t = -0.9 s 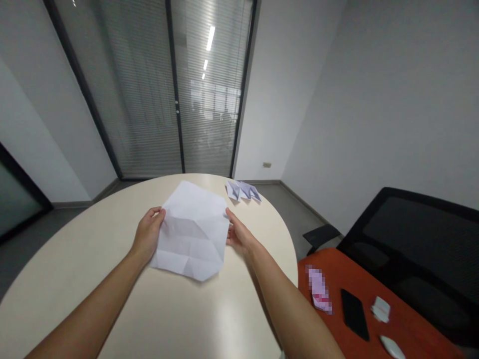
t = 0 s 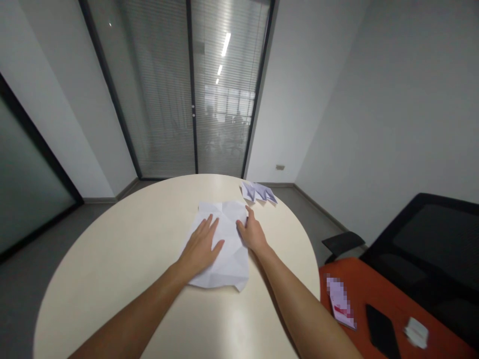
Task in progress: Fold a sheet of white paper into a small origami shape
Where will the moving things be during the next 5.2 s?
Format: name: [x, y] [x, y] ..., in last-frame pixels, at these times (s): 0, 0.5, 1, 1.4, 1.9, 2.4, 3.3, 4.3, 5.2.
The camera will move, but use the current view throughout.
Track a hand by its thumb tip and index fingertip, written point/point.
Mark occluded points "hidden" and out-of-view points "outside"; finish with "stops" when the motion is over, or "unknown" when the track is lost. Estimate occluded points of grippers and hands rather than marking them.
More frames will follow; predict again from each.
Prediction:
white paper sheet: [222, 245] [225, 253] [202, 242] stops
white paper sheet: [249, 192] [249, 192] [250, 191] [229, 189] [205, 212] [219, 213] [206, 210] [199, 219] [203, 217]
left hand: [219, 240]/[217, 220] [228, 259]/[227, 235] [221, 247]/[216, 227] [214, 226]/[207, 215] [201, 217]/[195, 206] [205, 214]/[203, 213] [183, 211]/[189, 211] [181, 211]/[191, 205] [184, 209]/[194, 205]
right hand: [241, 220]/[246, 206] [228, 225]/[229, 217] [253, 204]/[251, 199] [240, 202]/[237, 201] [221, 215]/[223, 220] [245, 204]/[245, 205] [232, 211]/[231, 212] [227, 218]/[229, 211] [242, 203]/[229, 215]

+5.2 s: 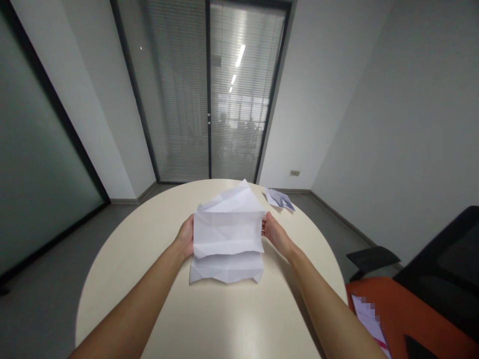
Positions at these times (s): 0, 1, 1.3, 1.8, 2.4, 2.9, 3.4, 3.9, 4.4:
white paper sheet: [228, 223] [229, 240] [230, 249] stops
white paper sheet: [275, 199] [275, 199] [275, 199] [259, 191] [223, 217] [223, 225] [228, 223] [236, 223] [230, 226]
left hand: [205, 214]/[214, 211] [234, 255]/[231, 232] [233, 256]/[231, 234] [229, 228]/[224, 217] [215, 223]/[198, 204] [212, 220]/[198, 207] [219, 220]/[210, 212] [225, 228]/[219, 219] [212, 214]/[212, 224]
right hand: [263, 211]/[249, 221] [260, 223]/[265, 228] [284, 215]/[282, 204] [275, 208]/[273, 207] [245, 220]/[250, 223] [245, 229]/[244, 227] [257, 228]/[244, 228] [253, 220]/[253, 209] [253, 223]/[247, 222]

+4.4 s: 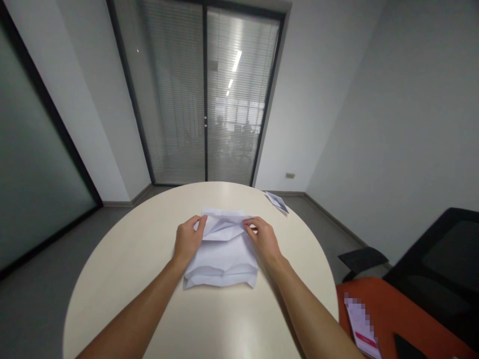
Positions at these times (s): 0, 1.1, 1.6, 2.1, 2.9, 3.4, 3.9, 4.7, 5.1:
white paper sheet: [224, 228] [214, 232] [223, 230] [224, 234] [222, 242] [222, 248] [221, 256] stops
white paper sheet: [276, 202] [276, 202] [276, 202] [276, 202] [276, 202] [276, 202] [275, 201] [225, 229] [228, 234]
left hand: [206, 217]/[206, 226] [198, 212]/[203, 216] [197, 210]/[204, 211] [201, 218]/[193, 211] [208, 229]/[210, 220] [225, 279]/[230, 239] [228, 262]/[228, 248] [217, 223]/[214, 223] [222, 234]/[220, 229]
right hand: [246, 226]/[241, 224] [242, 232]/[247, 226] [250, 235]/[243, 226] [249, 232]/[248, 219] [241, 266]/[242, 237] [247, 239]/[249, 235] [282, 214]/[283, 213] [245, 219]/[246, 218] [251, 218]/[251, 219]

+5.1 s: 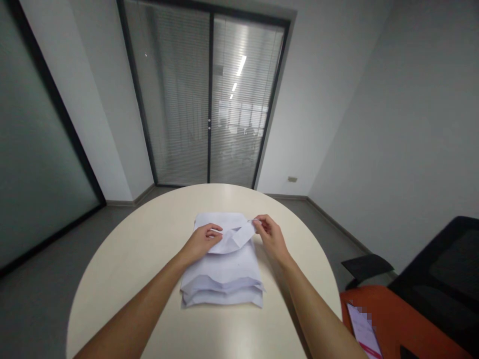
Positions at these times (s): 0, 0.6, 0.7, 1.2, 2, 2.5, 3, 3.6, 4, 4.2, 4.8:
white paper sheet: [232, 237] [237, 247] [239, 247] [235, 250] [242, 257] [242, 253] [240, 251] [241, 242] [245, 241] [243, 240] [235, 251]
left hand: [225, 237]/[222, 232] [227, 244]/[232, 237] [229, 245]/[233, 238] [229, 232]/[231, 235] [235, 242]/[228, 255] [234, 240]/[230, 254] [232, 244]/[228, 224] [228, 246]/[228, 234] [237, 262]/[235, 225] [229, 236]/[228, 224] [226, 230]/[228, 228]
right hand: [254, 221]/[254, 222] [268, 220]/[264, 227] [266, 219]/[260, 228] [245, 228]/[250, 217] [247, 232]/[240, 229] [247, 235]/[241, 235] [256, 226]/[254, 225] [264, 217]/[264, 221] [269, 214]/[271, 216] [267, 216]/[268, 218] [251, 227]/[253, 221]

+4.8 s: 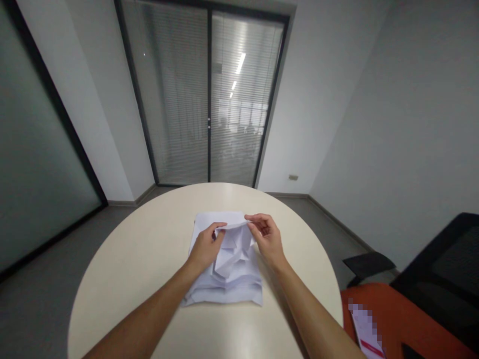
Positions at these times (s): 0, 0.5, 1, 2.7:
white paper sheet: [233, 250] [226, 232] [232, 217] [230, 244]
left hand: [225, 229]/[227, 227] [214, 217]/[218, 221] [207, 211]/[210, 213] [214, 206]/[208, 199]
right hand: [250, 226]/[251, 220] [252, 220]/[249, 219] [264, 211]/[257, 209] [227, 273]/[214, 297]

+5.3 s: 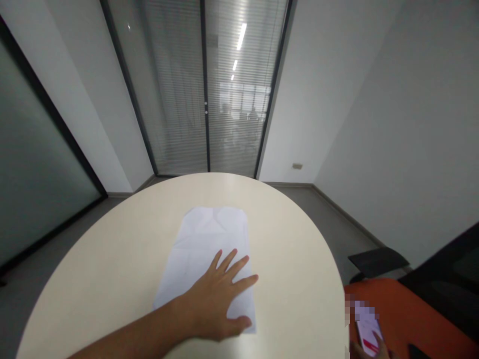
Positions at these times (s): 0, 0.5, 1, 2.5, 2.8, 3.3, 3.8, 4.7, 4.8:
white paper sheet: [207, 264] [196, 259] [195, 263] [151, 227] stops
left hand: [244, 329]/[258, 278] [240, 314]/[244, 270] [250, 317]/[246, 265] [226, 232]/[224, 220] [230, 234]/[225, 218] unknown

